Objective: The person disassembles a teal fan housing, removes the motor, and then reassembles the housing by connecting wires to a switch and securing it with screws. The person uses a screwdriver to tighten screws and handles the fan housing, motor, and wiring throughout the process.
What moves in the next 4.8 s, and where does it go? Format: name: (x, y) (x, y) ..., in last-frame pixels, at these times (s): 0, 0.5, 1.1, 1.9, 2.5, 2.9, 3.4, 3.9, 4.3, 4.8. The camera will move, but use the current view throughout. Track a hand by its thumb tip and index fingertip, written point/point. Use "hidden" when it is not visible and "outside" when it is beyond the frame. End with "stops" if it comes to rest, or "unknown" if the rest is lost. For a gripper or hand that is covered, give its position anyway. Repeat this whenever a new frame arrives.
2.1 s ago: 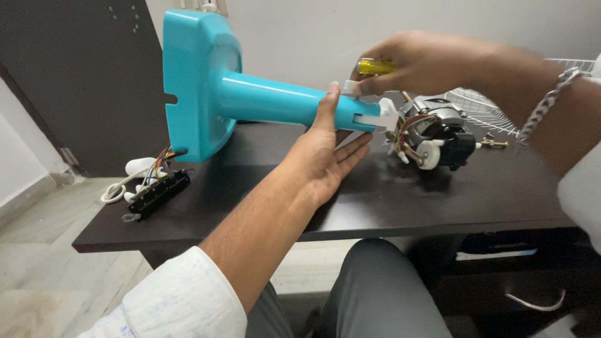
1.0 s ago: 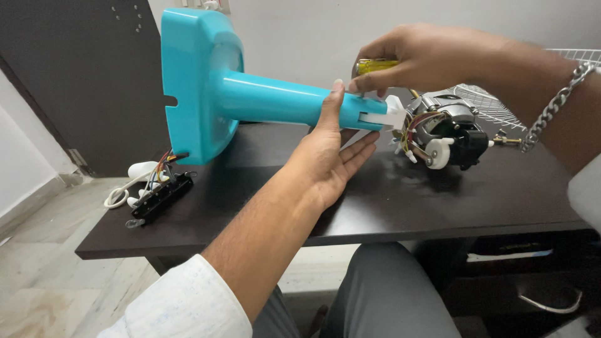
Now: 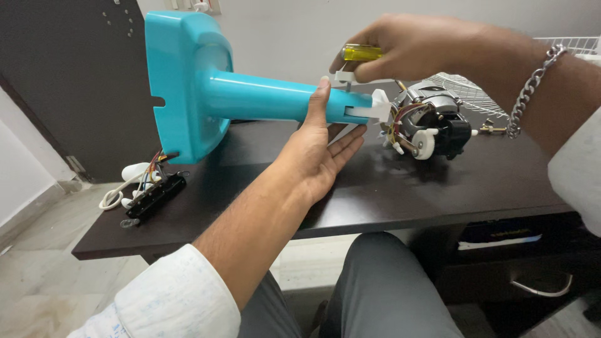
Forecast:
teal fan base housing: (216, 94) (217, 93) (217, 94) (217, 94) (217, 94) (215, 93) (217, 91) (218, 94) (219, 93) (209, 84)
yellow screwdriver: (362, 54) (363, 52) (363, 37) (359, 33) (355, 47) (354, 39) (351, 56) (341, 61) (345, 38) (526, 11)
bolt with white knob: (346, 78) (348, 79) (349, 76) (350, 76) (349, 77) (341, 74) (344, 74) (328, 83) (346, 62) (482, 28)
left hand: (324, 81)/(340, 103) (325, 82)/(341, 102) (324, 81)/(337, 104) (324, 83)/(339, 103) (323, 83)/(340, 103) (321, 81)/(335, 102) (319, 82)/(332, 104) (319, 83)/(336, 100) (323, 80)/(338, 103) (365, 104)/(364, 113)
right hand: (361, 79)/(345, 64) (339, 73)/(363, 76) (362, 67)/(345, 57) (354, 52)/(341, 49) (340, 72)/(328, 60) (347, 72)/(339, 63) (345, 93)/(336, 57) (333, 91)/(351, 76) (356, 72)/(334, 58) (476, 49)/(484, 23)

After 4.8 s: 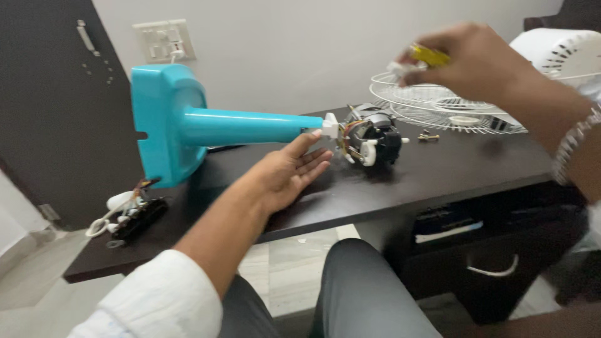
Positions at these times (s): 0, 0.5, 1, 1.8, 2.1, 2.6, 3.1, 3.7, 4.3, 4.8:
teal fan base housing: (192, 127) (192, 127) (192, 127) (192, 127) (192, 127) (192, 127) (169, 110) (148, 96) (166, 132) (174, 142)
yellow screwdriver: (430, 56) (503, 142) (484, 139) (462, 123) (425, 112) (327, 98) (313, 99) (312, 104) (317, 112) (312, 118)
bolt with white knob: (402, 69) (480, 148) (463, 142) (442, 142) stops
fan motor: (368, 136) (368, 136) (368, 136) (368, 136) (368, 136) (368, 136) (359, 142) (352, 136) (351, 132) (342, 127)
left hand: (319, 131)/(323, 139) (344, 150)/(335, 167) (346, 151)/(330, 168) (345, 152)/(328, 170) (337, 151)/(326, 161) (287, 152)/(283, 92) (247, 150)/(258, 115) (225, 144)/(254, 103) (235, 162)/(264, 114) (232, 174)/(263, 131)
right hand: (400, 85)/(404, 65) (489, 159)/(487, 139) (472, 150)/(476, 133) (444, 133)/(456, 124) (402, 120)/(415, 121) (325, 155)/(333, 108) (331, 148)/(322, 110) (323, 141)/(317, 116) (328, 140)/(320, 122) (329, 141)/(313, 128)

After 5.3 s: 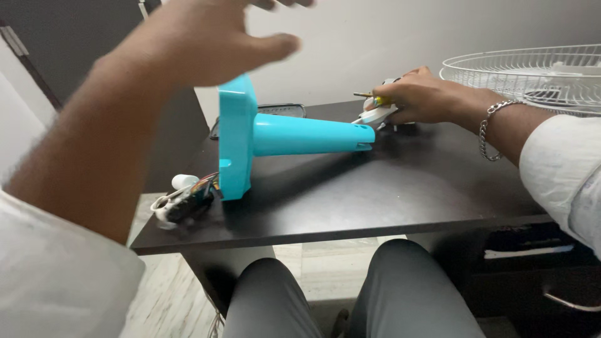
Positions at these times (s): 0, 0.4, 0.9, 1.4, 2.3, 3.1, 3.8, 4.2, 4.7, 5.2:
yellow screwdriver: (380, 100) (378, 92) (376, 98) (401, 99) (428, 153) stops
fan motor: (394, 105) (382, 99) (380, 98) (383, 94) stops
left hand: (297, 43)/(289, 4) (218, 61)/(201, 44) (223, 106)/(203, 80) (211, 106)/(186, 84) (359, 147)/(352, 138) (391, 156)/(374, 165) (392, 166)/(373, 168) (389, 175)/(375, 170) (388, 172)/(376, 168) (379, 166)/(362, 167)
right hand: (391, 124)/(381, 108) (380, 112)/(374, 97) (382, 121)/(369, 107) (403, 114)/(397, 99) (442, 143)/(426, 124) (401, 109)/(408, 117) (397, 117)/(411, 127) (399, 122)/(408, 129) (400, 122)/(414, 134) (393, 117)/(403, 123)

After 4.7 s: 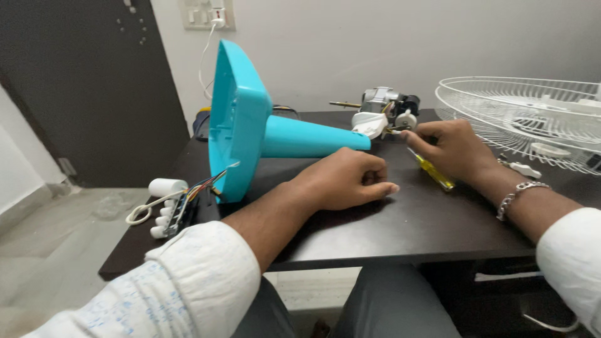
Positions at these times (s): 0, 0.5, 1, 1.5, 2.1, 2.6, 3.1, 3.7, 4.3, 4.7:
left hand: (396, 192)/(381, 185) (386, 185)/(368, 184) (381, 184)/(363, 186) (383, 184)/(363, 187) (384, 185)/(364, 189) (386, 184)/(367, 185) (386, 182)/(367, 182) (389, 184)/(369, 182) (390, 188)/(374, 185) (388, 190)/(375, 186)
right hand: (405, 139)/(417, 151) (400, 133)/(408, 139) (402, 124)/(409, 133) (405, 122)/(409, 132) (405, 123)/(410, 135) (402, 124)/(412, 137) (402, 128)/(410, 139) (403, 129)/(413, 140) (402, 134)/(418, 150) (403, 136)/(414, 149)

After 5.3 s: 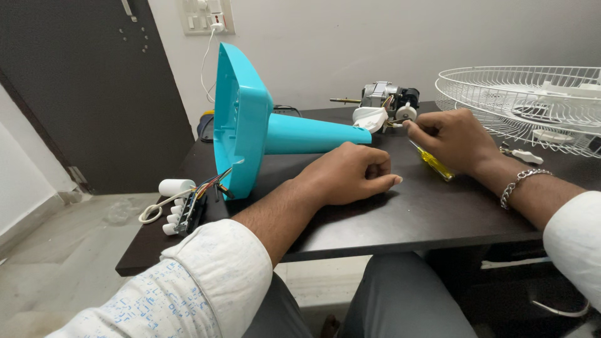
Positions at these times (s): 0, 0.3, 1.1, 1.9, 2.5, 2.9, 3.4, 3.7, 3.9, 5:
teal fan base housing: (261, 130) (261, 130) (261, 130) (261, 130) (261, 130) (261, 130) (277, 128) (301, 132) (310, 135) (320, 135)
wired push-button switch assembly: (186, 214) (186, 214) (186, 214) (186, 214) (186, 214) (196, 213) (209, 208) (229, 207) (243, 205) (263, 197)
left hand: (397, 183)/(379, 181) (399, 182)/(381, 180) (397, 179)/(376, 180) (245, 100)/(246, 88) (191, 242)/(185, 172) (189, 240)/(195, 177) (204, 234)/(208, 173) (217, 233)/(230, 176) (228, 232)/(245, 176) (265, 133)/(258, 112)
right hand: (407, 127)/(421, 141) (408, 127)/(421, 139) (405, 125)/(420, 140) (404, 127)/(416, 140) (399, 137)/(402, 117) (334, 172)/(321, 106) (341, 164)/(314, 118) (365, 168)/(335, 117) (374, 166)/(352, 126) (387, 115)/(397, 90)

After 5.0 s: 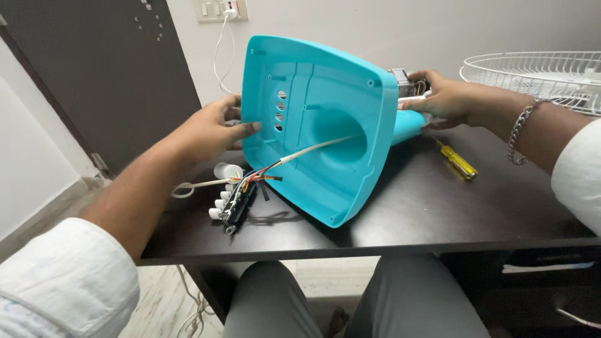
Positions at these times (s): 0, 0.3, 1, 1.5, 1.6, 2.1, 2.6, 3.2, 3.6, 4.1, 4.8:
teal fan base housing: (319, 130) (320, 126) (324, 127) (340, 127) (345, 126) (368, 121) (377, 121) (361, 120) (353, 113) (348, 105) (341, 98)
left hand: (261, 127)/(256, 103) (255, 127)/(258, 114) (250, 129)/(253, 110) (265, 134)/(267, 108) (267, 132)/(269, 107) (279, 135)/(282, 106) (284, 143)/(284, 104) (296, 141)/(292, 101) (295, 124)/(298, 113) (302, 119)/(300, 105) (298, 118)/(286, 95)
right hand: (400, 106)/(413, 78) (398, 102)/(395, 77) (386, 106)/(369, 72) (406, 95)/(400, 90) (407, 93)/(402, 88) (410, 90)/(405, 85) (407, 89)/(404, 84) (406, 62)/(401, 52) (478, 76)/(451, 83) (408, 127)/(413, 90) (397, 122)/(418, 84)

